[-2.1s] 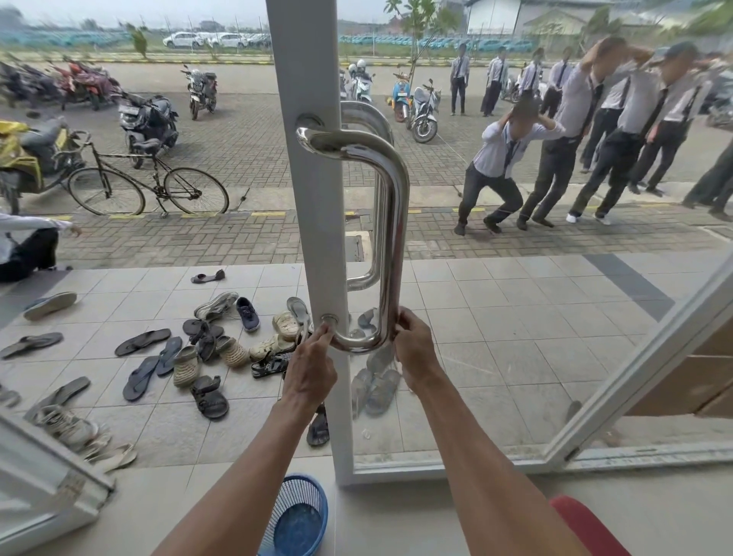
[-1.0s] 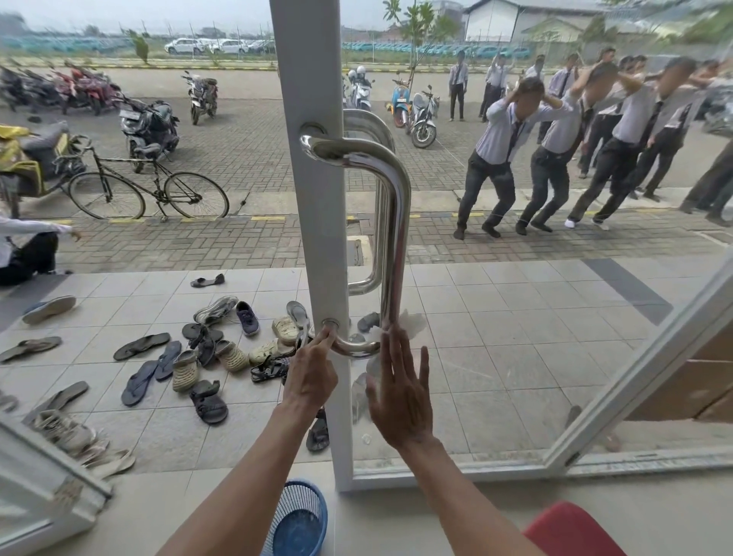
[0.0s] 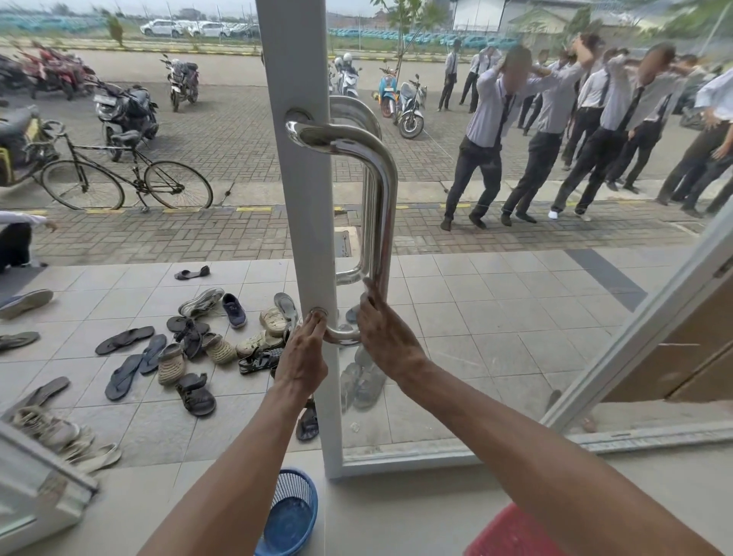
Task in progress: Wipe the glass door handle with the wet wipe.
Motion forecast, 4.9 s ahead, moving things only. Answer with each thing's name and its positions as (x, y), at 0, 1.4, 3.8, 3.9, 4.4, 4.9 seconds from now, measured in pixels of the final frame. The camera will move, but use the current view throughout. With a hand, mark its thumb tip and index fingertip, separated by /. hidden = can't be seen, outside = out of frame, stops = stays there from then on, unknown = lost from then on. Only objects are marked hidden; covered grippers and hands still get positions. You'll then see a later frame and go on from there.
left hand: (306, 356)/(326, 325) (310, 353)/(324, 317) (317, 399)/(313, 361) unknown
right hand: (386, 327)/(392, 314) (378, 317)/(345, 335) outside unknown

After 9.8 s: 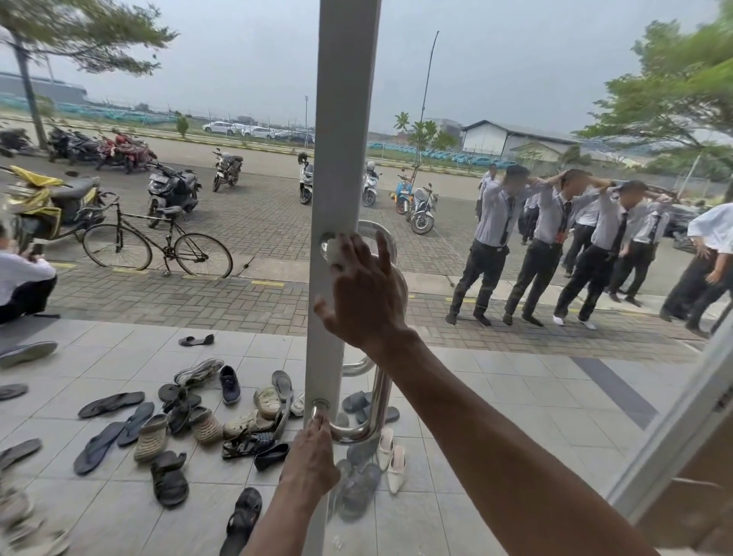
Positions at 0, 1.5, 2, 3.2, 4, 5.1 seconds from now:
white wet wipe: (336, 250) (371, 268) (405, 306) (388, 357) hidden (329, 431)
left hand: (335, 458)/(334, 421) (333, 460)/(330, 417) (332, 463)/(330, 422) (335, 465)/(336, 425) (330, 467)/(332, 420) (299, 453)/(314, 420)
right hand: (320, 299)/(337, 264) (344, 315)/(389, 257) (352, 328)/(395, 300) (369, 404)/(383, 350) (362, 439)/(371, 386) (293, 473)/(315, 418)

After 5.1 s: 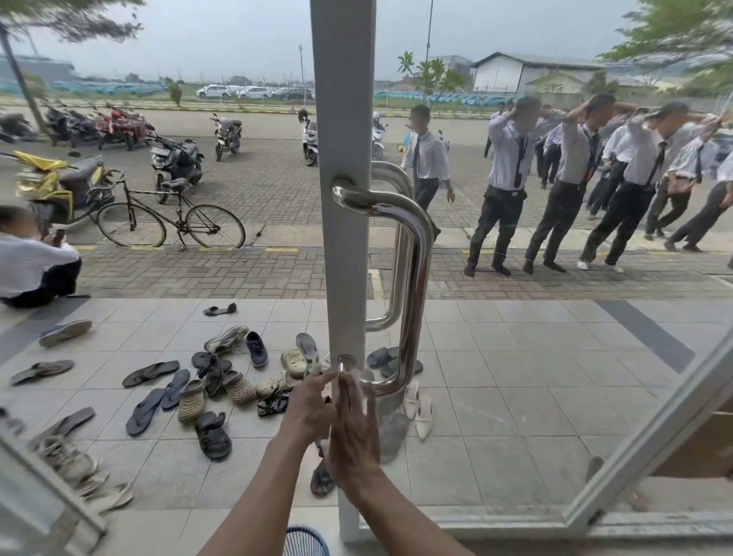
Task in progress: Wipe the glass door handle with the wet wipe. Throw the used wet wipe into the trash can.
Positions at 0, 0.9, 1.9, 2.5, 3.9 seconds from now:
white wet wipe: (357, 384) (385, 380) hidden (377, 180) (280, 534)
left hand: (329, 407)/(342, 374) (345, 423)/(345, 378) (348, 409)/(359, 364) (347, 407)/(360, 376) (283, 546)/(282, 540)
right hand: (326, 426)/(343, 373) (410, 422)/(397, 371) (403, 358)/(396, 343) (385, 182)/(376, 204) (280, 540)/(277, 543)

